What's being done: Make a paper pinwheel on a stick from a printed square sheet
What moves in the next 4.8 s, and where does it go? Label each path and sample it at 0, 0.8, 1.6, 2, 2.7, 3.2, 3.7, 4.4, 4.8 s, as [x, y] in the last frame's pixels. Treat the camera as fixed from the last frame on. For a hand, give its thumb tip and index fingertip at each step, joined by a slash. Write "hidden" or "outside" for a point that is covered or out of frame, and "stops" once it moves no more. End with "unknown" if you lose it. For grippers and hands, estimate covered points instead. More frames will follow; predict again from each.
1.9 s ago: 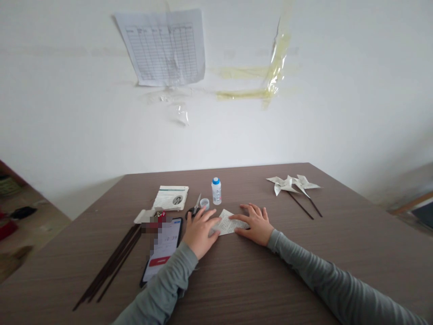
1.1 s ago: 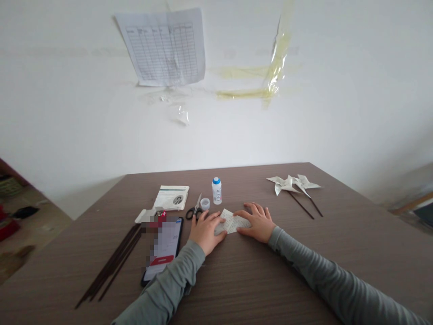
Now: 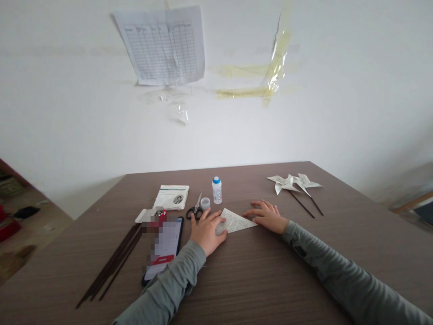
left hand: [221, 232]/[227, 223] [224, 231]/[227, 222] [206, 234]/[214, 223] [200, 235]/[211, 222] [221, 231]/[228, 225] [220, 231]/[228, 220] [206, 233]/[219, 220] [200, 235]/[212, 221] [205, 231]/[211, 215]
right hand: [251, 222]/[241, 215] [235, 230]/[229, 214] [235, 229]/[230, 214] [235, 229]/[230, 214] [232, 230]/[229, 215] [236, 229]/[232, 211] [249, 228]/[243, 209] [254, 227]/[246, 212] [248, 222]/[243, 211]

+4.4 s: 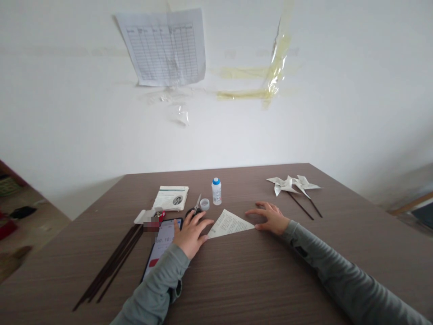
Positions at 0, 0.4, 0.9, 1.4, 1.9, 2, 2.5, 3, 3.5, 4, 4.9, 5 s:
printed square paper sheet: [229, 224] [229, 222] [229, 221] [229, 220] [230, 220] [230, 220] [230, 222] [233, 235] [233, 233] [231, 230] stops
left hand: [199, 236]/[212, 222] [205, 232]/[211, 216] [207, 232]/[214, 225] [207, 232]/[214, 225] [207, 234]/[214, 228] [207, 235]/[214, 229] [211, 227]/[219, 230] [210, 240]/[215, 237] [213, 242]/[223, 230] [222, 243]/[225, 238] [223, 252]/[227, 236] [223, 247]/[227, 237]
right hand: [254, 228]/[245, 213] [247, 223]/[243, 212] [246, 225]/[240, 218] [249, 223]/[241, 219] [249, 224]/[246, 224] [248, 223]/[246, 224] [245, 220]/[250, 228] [245, 229]/[247, 228] [247, 224]/[242, 221] [243, 234]/[236, 227] [243, 253]/[234, 234] [244, 254]/[234, 234]

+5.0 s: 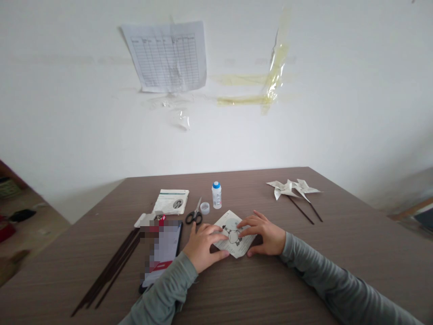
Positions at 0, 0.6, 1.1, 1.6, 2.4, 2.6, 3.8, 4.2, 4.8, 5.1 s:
printed square paper sheet: [232, 235] [231, 229] [230, 228] [230, 226] stops
left hand: [223, 253]/[228, 242] [220, 239]/[222, 240] [212, 235]/[224, 232] [214, 235]/[224, 234] [213, 231]/[221, 231] stops
right hand: [244, 259]/[235, 239] [245, 232]/[242, 237] [244, 231]/[240, 234] [244, 230]/[236, 229] [247, 228]/[236, 227] stops

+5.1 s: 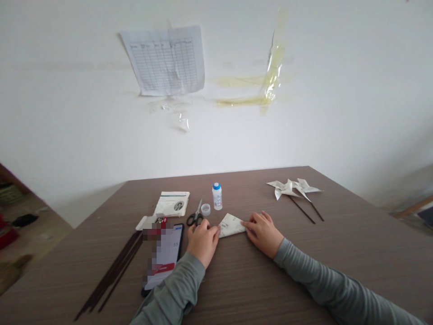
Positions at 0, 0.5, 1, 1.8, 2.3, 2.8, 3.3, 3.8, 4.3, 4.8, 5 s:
left hand: [214, 230]/[220, 232] [213, 230]/[220, 232] [214, 230]/[219, 232] [219, 233]/[233, 226] [225, 230]/[232, 226] [228, 232]/[232, 226] stops
right hand: [248, 227]/[237, 225] [248, 226]/[238, 224] [249, 227]/[238, 225] [248, 227]/[238, 224] [246, 226]/[239, 226] [239, 229]/[241, 223] [236, 233]/[237, 220] [238, 234]/[235, 220] [236, 234]/[235, 222] [247, 231]/[239, 219] [255, 231]/[242, 216]

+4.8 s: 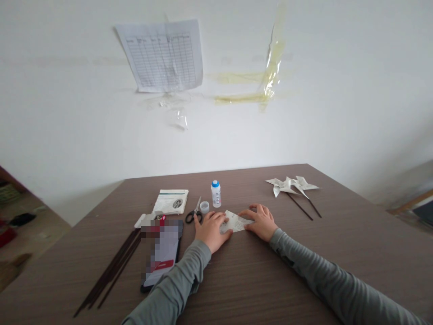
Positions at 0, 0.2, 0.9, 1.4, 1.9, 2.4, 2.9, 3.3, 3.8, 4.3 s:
left hand: [227, 231]/[230, 222] [228, 231]/[230, 222] [227, 232]/[230, 223] [228, 231]/[230, 223] [228, 232]/[230, 221] [220, 234]/[224, 226] [210, 235]/[216, 227] [205, 236]/[214, 226] [197, 238]/[205, 221] [217, 233]/[224, 222]
right hand: [245, 227]/[237, 216] [254, 227]/[241, 213] [263, 226]/[246, 211] [237, 230]/[234, 221] [237, 231]/[231, 221] stops

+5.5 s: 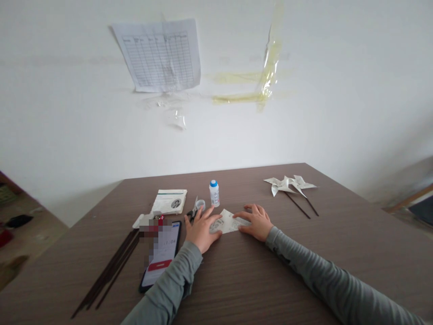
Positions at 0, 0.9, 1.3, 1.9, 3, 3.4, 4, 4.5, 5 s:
left hand: [218, 233]/[224, 217] [200, 236]/[207, 220] [200, 236]/[208, 218] [221, 231]/[224, 229] [213, 232]/[216, 224] [203, 234]/[210, 224] [201, 235]/[209, 224] [209, 233]/[213, 225] [207, 233]/[213, 227]
right hand: [238, 229]/[231, 217] [251, 227]/[240, 218] [251, 225]/[240, 219] [233, 229]/[229, 219] [243, 229]/[237, 216] [251, 227]/[243, 215] [252, 226]/[243, 215] [243, 227]/[238, 217] [247, 226]/[240, 220]

